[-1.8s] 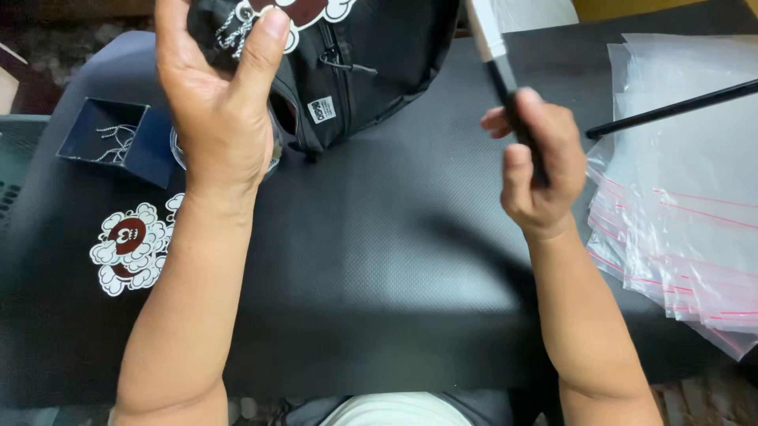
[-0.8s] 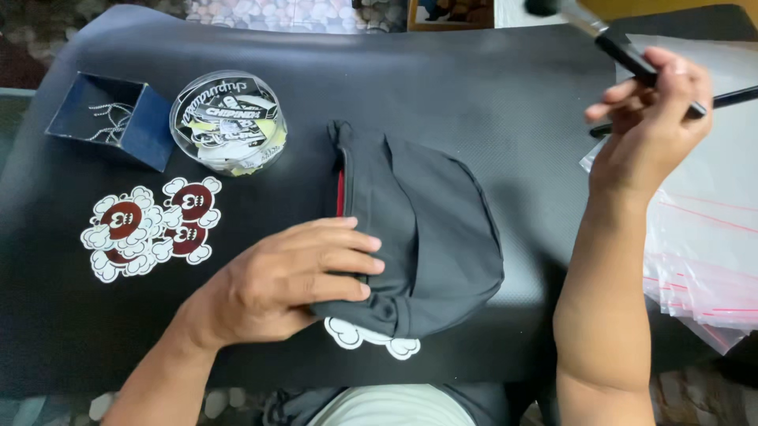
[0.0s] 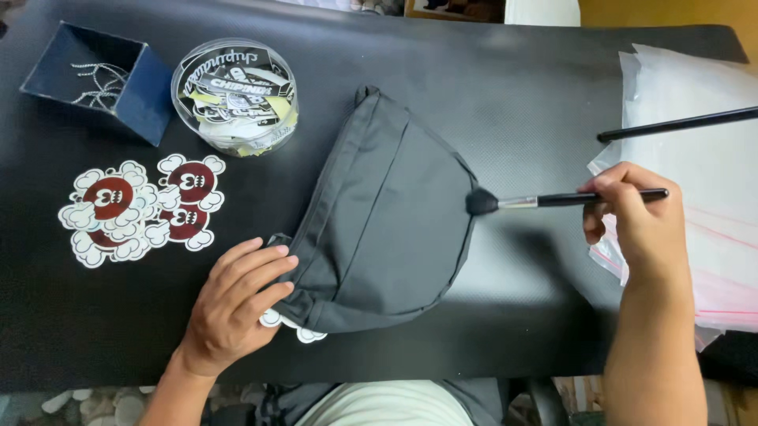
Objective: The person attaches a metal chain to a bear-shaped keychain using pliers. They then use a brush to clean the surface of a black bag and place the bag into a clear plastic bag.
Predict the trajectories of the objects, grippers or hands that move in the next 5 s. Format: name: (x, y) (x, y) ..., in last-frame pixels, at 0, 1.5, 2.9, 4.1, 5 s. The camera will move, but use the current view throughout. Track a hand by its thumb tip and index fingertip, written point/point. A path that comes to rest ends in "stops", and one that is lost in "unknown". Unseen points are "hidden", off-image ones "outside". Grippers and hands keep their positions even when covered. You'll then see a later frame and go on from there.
black zippered pouch with skull tag: (381, 219) (377, 220) (406, 192) (441, 242) (457, 268)
black makeup brush: (557, 200) (457, 49) (588, 167) (575, 196) (575, 196)
left hand: (278, 291)/(292, 285) (262, 298)/(282, 292) (303, 260)/(323, 256) (378, 308)/(394, 309) (414, 144)/(391, 105)
right hand: (608, 182)/(597, 196) (448, 59)/(444, 47) (593, 190)/(580, 179) (508, 283)/(500, 240) (503, 204)/(523, 180)

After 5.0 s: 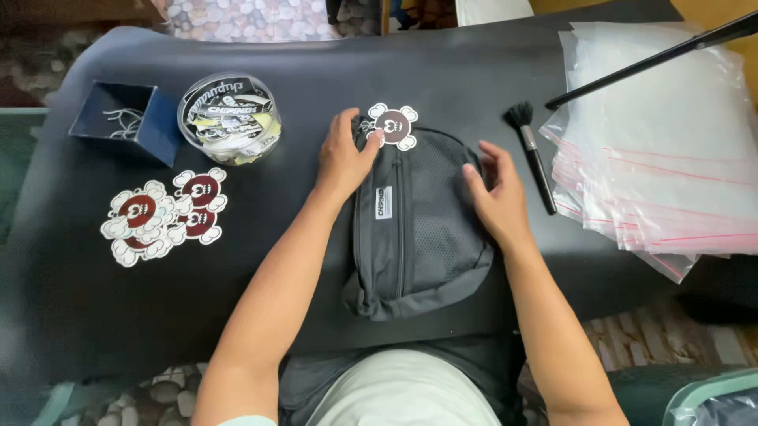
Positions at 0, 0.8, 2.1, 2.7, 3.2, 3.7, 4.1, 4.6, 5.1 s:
black zippered pouch with skull tag: (422, 222) (422, 211) (417, 207) (401, 208) (416, 226) (457, 246) (489, 258) (490, 257) (487, 252)
clear plastic zip bag: (654, 128) (654, 128) (558, 164) (397, 116) (397, 129) (392, 122) (392, 120) (386, 110) (383, 75)
left hand: (380, 133)/(357, 105) (380, 139)/(363, 113) (379, 141)/(363, 113) (355, 117)/(365, 120) (347, 116)/(355, 112) (332, 115)/(347, 109) (337, 138)/(313, 114) (389, 190)/(383, 196) (388, 118)/(387, 117)
right hand: (464, 171)/(479, 148) (563, 153)/(562, 144) (513, 132)/(513, 140) (388, 134)/(383, 120) (473, 195)/(489, 171) (530, 223)/(536, 202) (549, 242)/(559, 225) (550, 240)/(560, 223) (547, 242)/(562, 220)

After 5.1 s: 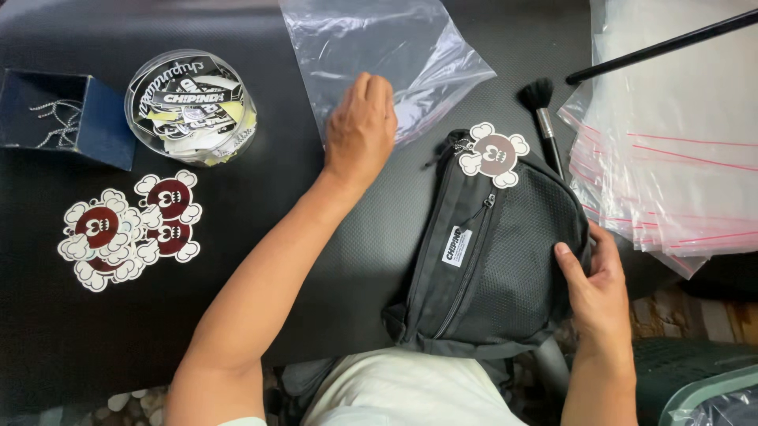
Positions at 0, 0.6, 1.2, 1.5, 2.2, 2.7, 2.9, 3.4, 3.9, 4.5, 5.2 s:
black zippered pouch with skull tag: (495, 252) (492, 248) (463, 251) (445, 225) (435, 211) (437, 205) (436, 208) (435, 206) (431, 170) (421, 114) (414, 104)
clear plastic zip bag: (379, 53) (397, 62) (411, 80) (416, 77) (411, 81) (419, 85) (424, 88) (416, 94) (414, 96) (413, 87) (409, 89)
left hand: (386, 104)/(384, 106) (432, 138)/(428, 134) (442, 157)/(438, 159) (422, 176)/(422, 178) (413, 171)/(418, 176) (392, 179)/(390, 167) (368, 188)/(366, 171) (364, 199)/(360, 189) (364, 200)/(368, 196) (363, 193)/(369, 187) (354, 194)/(353, 179)
right hand: (562, 246)/(579, 219) (557, 248)/(580, 218) (536, 224)/(547, 201) (519, 235)/(536, 193) (505, 200)/(530, 171) (509, 176)/(517, 164) (514, 182)/(528, 175) (466, 281)/(497, 240) (449, 264)/(433, 247) (440, 202)/(453, 165) (437, 183)/(446, 165)

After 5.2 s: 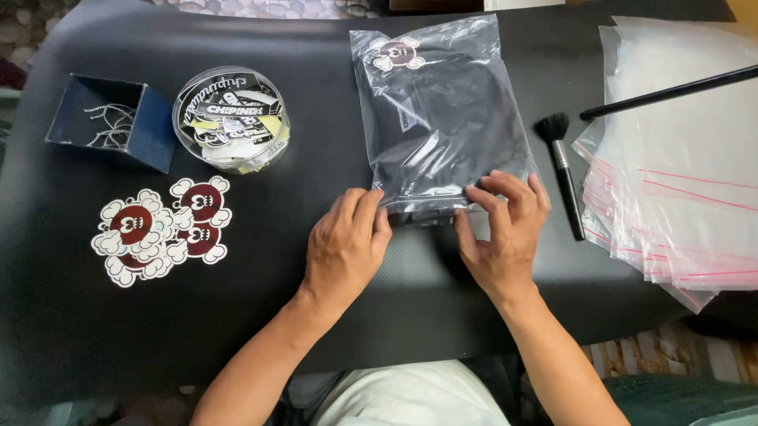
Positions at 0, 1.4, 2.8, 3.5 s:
black zippered pouch with skull tag: (443, 133) (435, 116) (415, 120) (415, 120)
clear plastic zip bag: (441, 118) (435, 128) (417, 133) (420, 132)
left hand: (381, 211)/(382, 198) (383, 226)/(394, 198) (379, 226)/(377, 232) (377, 228)/(386, 220)
right hand: (459, 207)/(470, 190) (404, 228)/(400, 198) (247, 123)/(235, 104) (238, 93)/(223, 87)

